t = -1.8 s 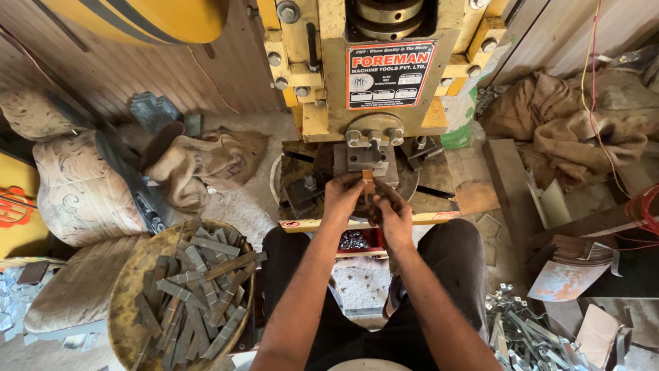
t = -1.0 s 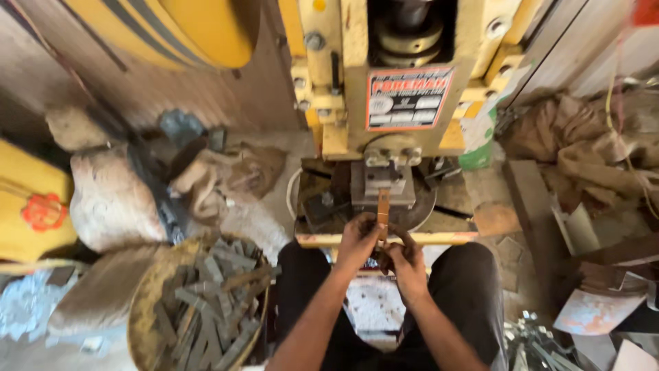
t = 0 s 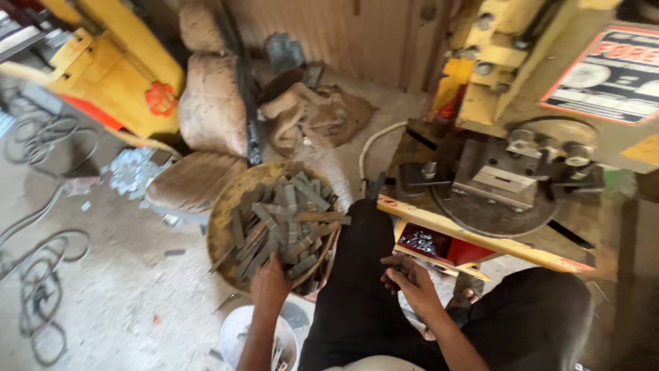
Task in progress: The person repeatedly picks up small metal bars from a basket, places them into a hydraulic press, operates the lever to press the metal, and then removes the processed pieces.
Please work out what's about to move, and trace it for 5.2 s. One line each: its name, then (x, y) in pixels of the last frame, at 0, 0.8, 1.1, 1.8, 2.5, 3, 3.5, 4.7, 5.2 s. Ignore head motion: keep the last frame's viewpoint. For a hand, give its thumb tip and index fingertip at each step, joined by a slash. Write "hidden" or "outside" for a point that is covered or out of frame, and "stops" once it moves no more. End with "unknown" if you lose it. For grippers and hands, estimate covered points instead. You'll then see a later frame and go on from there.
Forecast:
gray metal strip: hidden (463, 220) (487, 214) (490, 197) (489, 198) (485, 202) (488, 203) (489, 196) (466, 217)
left hand: (288, 275)/(274, 254) (460, 227)/(456, 224) (484, 222)/(484, 218) (488, 188)/(490, 188) (488, 187)/(489, 189) (463, 191)/(470, 199) (487, 218)/(484, 213) (490, 186)/(490, 182) (461, 221)/(460, 221)
right hand: (390, 271)/(384, 264) (467, 255)/(467, 238) (488, 248)/(492, 231) (491, 211)/(496, 196) (492, 209)/(496, 193) (485, 228)/(484, 224) (491, 188)/(487, 191) (499, 204)/(500, 188) (464, 247)/(460, 238)

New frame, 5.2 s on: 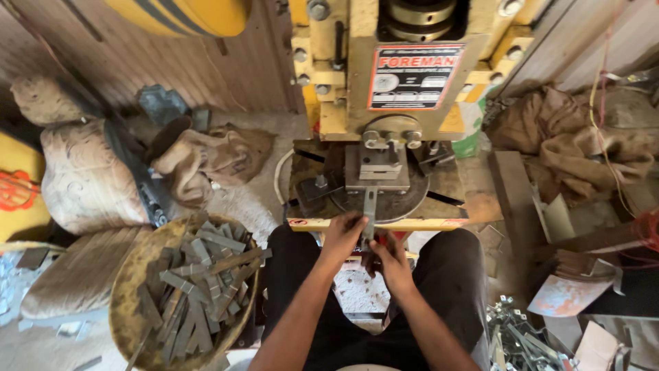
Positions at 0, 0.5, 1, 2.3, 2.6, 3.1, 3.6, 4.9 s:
gray metal strip: (369, 214) (152, 334) outside stops
left hand: (365, 220)/(366, 219) (147, 339)/(161, 320) (188, 286)/(181, 292) (380, 214)/(379, 207) (371, 191)/(373, 191) (375, 182)/(379, 181) (375, 181)/(378, 183) (377, 211)/(374, 209)
right hand: (376, 242)/(370, 235) (346, 259)/(340, 257) (337, 266)/(330, 264) (388, 227)/(386, 215) (381, 209)/(387, 190) (383, 198)/(385, 181) (382, 197)/(384, 181) (384, 186)/(380, 186)

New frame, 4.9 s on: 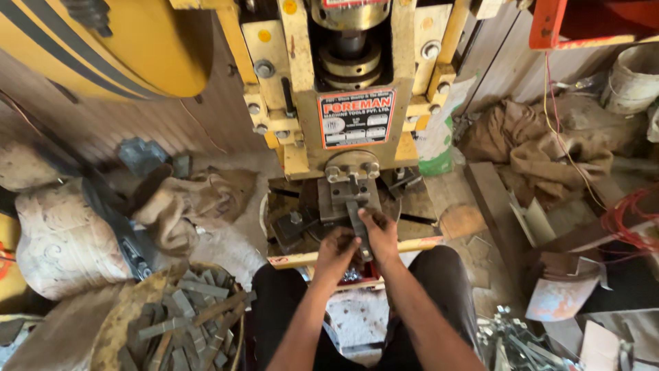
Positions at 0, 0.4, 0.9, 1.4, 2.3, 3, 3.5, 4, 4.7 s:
gray metal strip: (358, 229) (358, 226) (356, 225) (357, 221) outside hidden hidden hidden hidden
tarnished gray metal strip: hidden hidden hidden hidden hidden (225, 312) (357, 241) (362, 236) (359, 225)
left hand: (360, 242)/(357, 240) (356, 219)/(355, 211) (353, 217)/(354, 211) (355, 213)/(356, 210) outside (233, 339)/(229, 336) (365, 263)/(365, 258) (358, 230)/(359, 227) (358, 216)/(361, 214)
right hand: (363, 216)/(360, 217) (366, 228)/(363, 213) (362, 225)/(359, 211) (362, 222)/(357, 221) (329, 316)/(327, 321) (343, 300)/(339, 299) (372, 272)/(369, 252) (367, 250)/(367, 232) (366, 233)/(365, 217)

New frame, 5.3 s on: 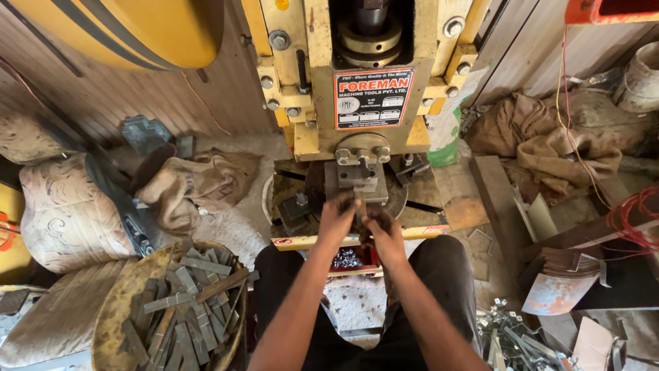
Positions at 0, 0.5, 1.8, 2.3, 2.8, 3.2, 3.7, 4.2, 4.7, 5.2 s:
tarnished gray metal strip: (361, 211) (369, 217) (356, 208) (357, 212) (259, 299) outside hidden hidden hidden hidden
gray metal strip: hidden hidden hidden hidden hidden (224, 340) (267, 279) (346, 228) (365, 218) (359, 211)
left hand: (359, 203)/(359, 202) (357, 225)/(361, 228) (352, 204)/(353, 198) (356, 204)/(357, 198) (266, 299)/(267, 297) (224, 335)/(217, 332) (262, 287)/(277, 277) (347, 238)/(354, 241) (366, 235)/(366, 224) (357, 202)/(360, 203)
right hand: (365, 221)/(364, 218) (366, 206)/(364, 208) (363, 213)/(362, 198) (367, 213)/(363, 205) (332, 284)/(327, 284) (314, 296)/(309, 296) (332, 282)/(327, 281) (359, 255)/(359, 238) (373, 244)/(374, 226) (363, 221)/(365, 203)

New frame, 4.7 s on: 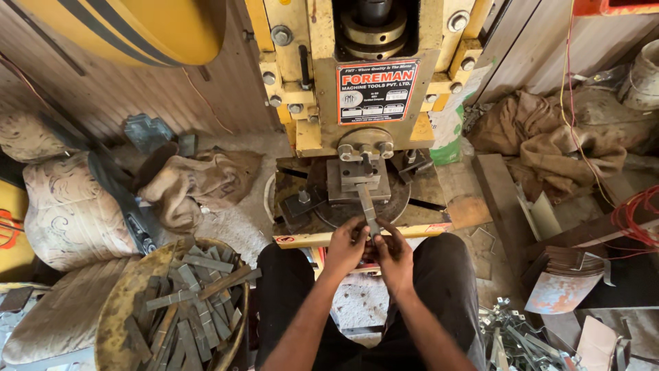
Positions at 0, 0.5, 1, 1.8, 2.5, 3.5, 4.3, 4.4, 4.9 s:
gray metal strip: (369, 211) (362, 205) (363, 203) (368, 213) (365, 208) (361, 202) (196, 315) outside hidden
left hand: (369, 228)/(369, 218) (360, 195)/(364, 197) (361, 192)/(364, 193) (352, 210)/(362, 214) (368, 220)/(368, 228) (361, 198)/(364, 193) (206, 337)/(220, 296) outside/(180, 316) (227, 285)/(226, 277)
right hand: (376, 237)/(377, 219) (366, 214)/(368, 197) (365, 210)/(368, 194) (379, 236)/(376, 236) (369, 195)/(367, 197) (368, 207)/(368, 194) (331, 286)/(325, 281) (323, 286)/(319, 281) (333, 291)/(327, 287)

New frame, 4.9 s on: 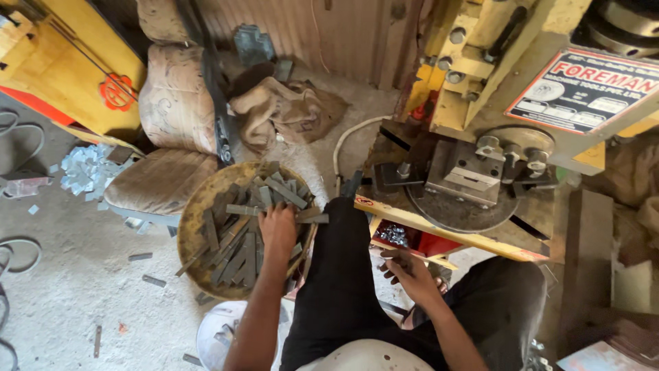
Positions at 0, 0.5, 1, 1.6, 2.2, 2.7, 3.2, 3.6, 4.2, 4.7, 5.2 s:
rusty brown metal strip: (301, 214) (307, 206) (436, 212) (453, 206) (453, 194) (453, 195) (456, 197) (452, 206) (451, 206) (451, 195) (450, 191)
left hand: (292, 217)/(294, 209) (304, 205)/(317, 202) (426, 194)/(458, 204) (454, 214)/(459, 200) (451, 193)/(457, 193) (453, 193)/(457, 191) (453, 192)/(457, 191) (425, 187)/(444, 207) (450, 217)/(449, 214) (454, 190)/(455, 185) (453, 186)/(456, 182)
right hand: (389, 263)/(382, 257) (391, 262)/(385, 256) (428, 239)/(426, 239) (453, 232)/(448, 231) (458, 203)/(464, 190) (460, 203)/(463, 190) (462, 199)/(462, 195) (465, 230)/(461, 232) (457, 185)/(450, 196) (458, 200)/(458, 188) (455, 198)/(459, 184)

